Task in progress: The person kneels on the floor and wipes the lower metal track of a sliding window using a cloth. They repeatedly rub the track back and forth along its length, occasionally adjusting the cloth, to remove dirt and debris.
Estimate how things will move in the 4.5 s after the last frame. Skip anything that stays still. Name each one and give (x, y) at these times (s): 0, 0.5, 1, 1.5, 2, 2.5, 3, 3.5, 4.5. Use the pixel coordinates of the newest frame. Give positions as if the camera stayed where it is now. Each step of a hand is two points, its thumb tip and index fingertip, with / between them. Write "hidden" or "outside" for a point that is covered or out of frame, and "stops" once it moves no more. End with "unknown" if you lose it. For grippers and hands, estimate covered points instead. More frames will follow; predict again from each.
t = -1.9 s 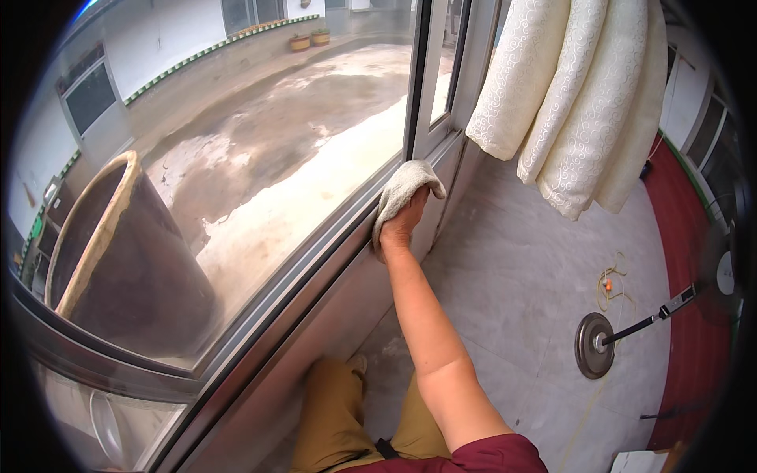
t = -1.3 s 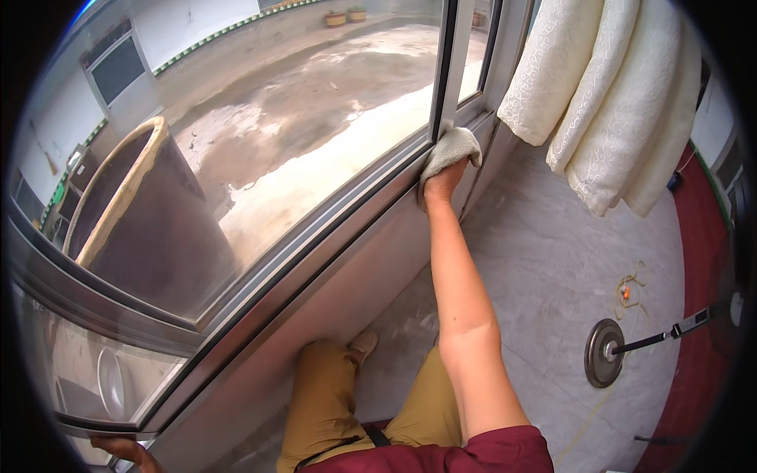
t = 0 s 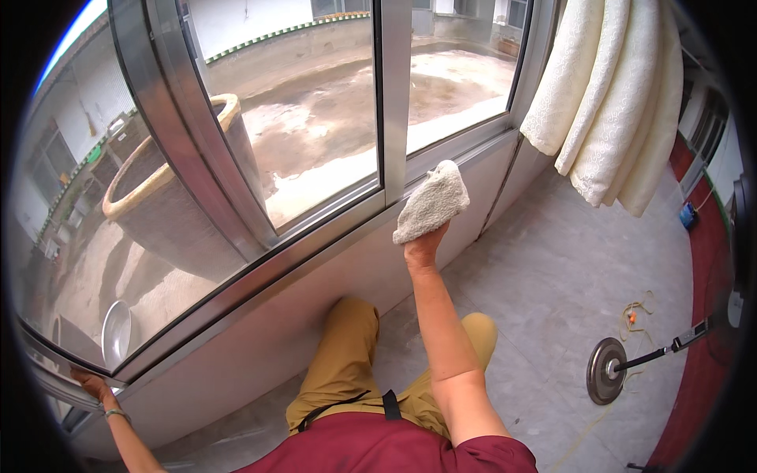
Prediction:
off-white cleaning cloth: (432, 202) (330, 176) (338, 219) (292, 243) (308, 251) (390, 210) (318, 246) (313, 252) (483, 158)
aluminium-framed sliding window sash: (183, 171) (143, 185) (143, 195) (128, 196) (124, 211) (141, 268) (137, 286) (129, 301) (121, 319)
left hand: (74, 368)/(72, 359) (82, 388)/(85, 384) (93, 380)/(93, 385) (234, 272)/(210, 244) (258, 157)/(275, 129) (262, 157)/(283, 143) (260, 162)/(277, 155) (252, 162)/(262, 160) (223, 192)/(224, 180)
right hand: (413, 199)/(432, 180) (315, 185)/(326, 159) (358, 196)/(328, 191) (277, 241)/(282, 220) (303, 252)/(304, 237) (388, 212)/(399, 194) (320, 267)/(312, 255) (319, 270)/(312, 239) (480, 156)/(479, 146)

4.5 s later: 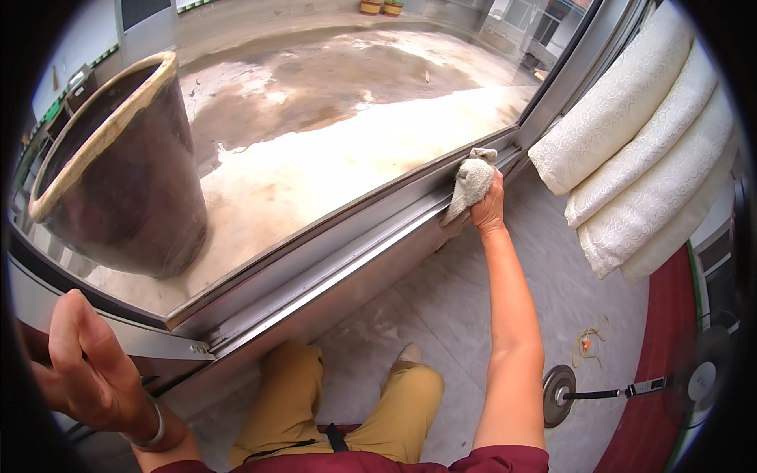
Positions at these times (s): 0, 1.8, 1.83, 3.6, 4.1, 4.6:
off-white cleaning cloth: (472, 182) (255, 303) (256, 304) (471, 168) (505, 153) (500, 151)
left hand: (66, 305)/(58, 292) (83, 275)/(88, 302) (83, 275)/(88, 300) unknown
right hand: (469, 180)/(470, 164) (247, 314)/(252, 295) (248, 314)/(253, 295) (463, 164)/(470, 149) (502, 146)/(507, 138) (506, 144)/(504, 144)

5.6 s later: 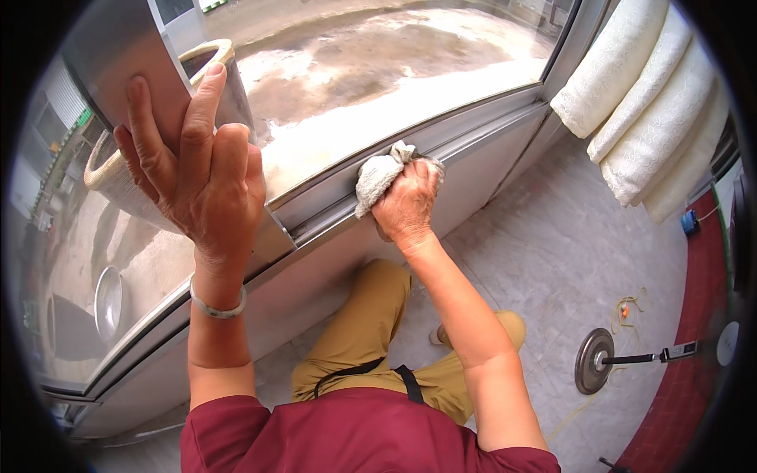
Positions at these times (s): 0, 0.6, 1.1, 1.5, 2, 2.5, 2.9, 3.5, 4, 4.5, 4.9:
off-white cleaning cloth: (382, 174) (351, 200) (363, 207) (448, 163) (506, 128) (526, 123) (532, 129) (517, 127) (476, 149) (373, 209) (349, 222)
left hand: (234, 129)/(246, 140) (338, 228)/(330, 197) (352, 220)/(346, 201) (443, 171)/(438, 155) (502, 135)/(497, 122) (531, 114)/(528, 106) (539, 106)/(536, 105) (514, 123)/(512, 111) (469, 149)/(466, 139) (359, 218)/(356, 204) (331, 243)/(337, 209)
right hand: (376, 174)/(392, 158) (343, 251)/(336, 224) (431, 289)/(425, 286) (413, 307)/(409, 305) (404, 322)/(400, 319) (396, 328)/(393, 327) (406, 321)/(404, 319) (410, 291)/(409, 290) (425, 290)/(427, 290) (429, 299)/(434, 297) (433, 303)/(437, 301)

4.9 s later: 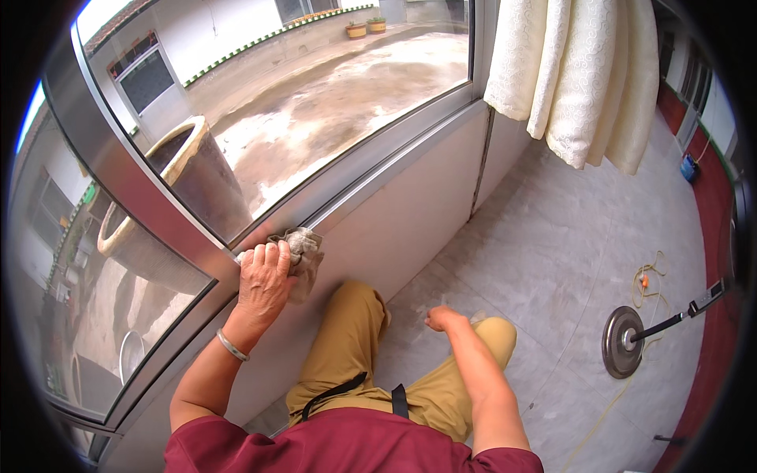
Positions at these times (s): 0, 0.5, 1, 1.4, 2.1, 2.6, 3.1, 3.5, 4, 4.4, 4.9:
off-white cleaning cloth: (302, 254) (340, 226) (399, 178) (434, 149) (477, 124) (482, 125) (468, 126) (434, 153) (353, 217) (307, 250) (302, 257)
left hand: (293, 274)/(287, 244) (332, 237)/(323, 218) (393, 182)/(387, 167) (429, 152)/(422, 138) (475, 117)/(469, 108) (480, 108)/(478, 105) (460, 125)/(458, 115) (426, 155)/(423, 142) (345, 225)/(333, 212) (295, 263)/(287, 238) (287, 283)/(280, 244)
right hand: (425, 322)/(431, 320) (407, 329)/(410, 327) (397, 335)/(401, 333) (394, 338)/(392, 337) (379, 347)/(378, 348) (392, 339)/(392, 341) (397, 323)/(397, 323) (404, 317)/(411, 318) (414, 322)/(422, 321) (410, 321)/(418, 321) (402, 323)/(409, 323)

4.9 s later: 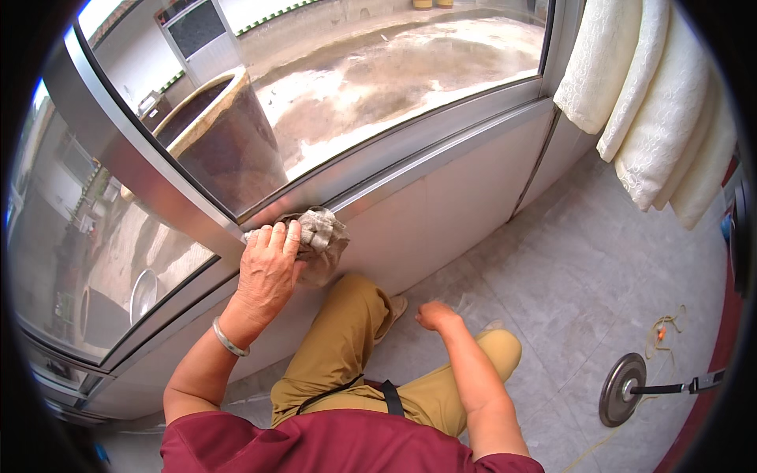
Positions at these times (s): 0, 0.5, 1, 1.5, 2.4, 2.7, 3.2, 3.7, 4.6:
off-white cleaning cloth: (319, 239) (321, 236) (326, 232) (382, 201) (465, 157) (489, 143) (519, 125) (516, 96) (494, 142)
left hand: (299, 265)/(297, 222) (309, 252)/(300, 226) (317, 238)/(304, 224) (376, 203)/(362, 188) (458, 154)/(447, 143) (478, 139)/(469, 130) (512, 118)/(507, 114) (539, 107)/(536, 102) (484, 134)/(482, 129)
right hand: (416, 318)/(423, 318) (408, 322)/(414, 321) (398, 325)/(404, 322) (404, 327)/(410, 324) (408, 333)/(406, 333) (403, 335)/(401, 334) (387, 342)/(385, 341) (389, 343)/(388, 342) (420, 318)/(427, 317)

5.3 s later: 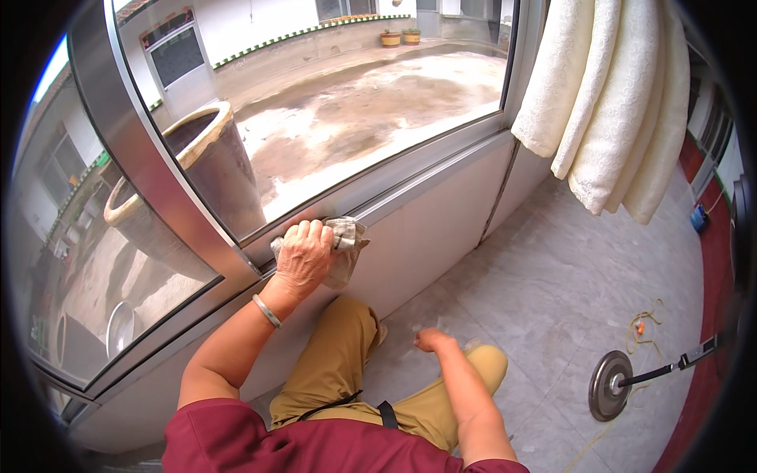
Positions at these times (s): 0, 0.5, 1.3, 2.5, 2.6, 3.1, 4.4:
off-white cleaning cloth: (344, 242) (315, 260) (321, 259) (305, 269) (301, 270) (315, 265) (439, 184)
small red-framed stool: hidden hidden hidden (387, 418) (396, 418) (455, 403) hidden
left hand: (336, 250)/(325, 239) (298, 265)/(295, 257) (316, 263)/(308, 249) (292, 276)/(295, 255) (287, 283)/(291, 260) (296, 277)/(302, 259) (435, 180)/(434, 171)
right hand: (412, 343)/(419, 342) (417, 347)/(424, 346) (365, 419)/(369, 419) (371, 423)/(372, 426) (382, 425)/(383, 428) (428, 408)/(429, 409) (483, 417)/(492, 421)

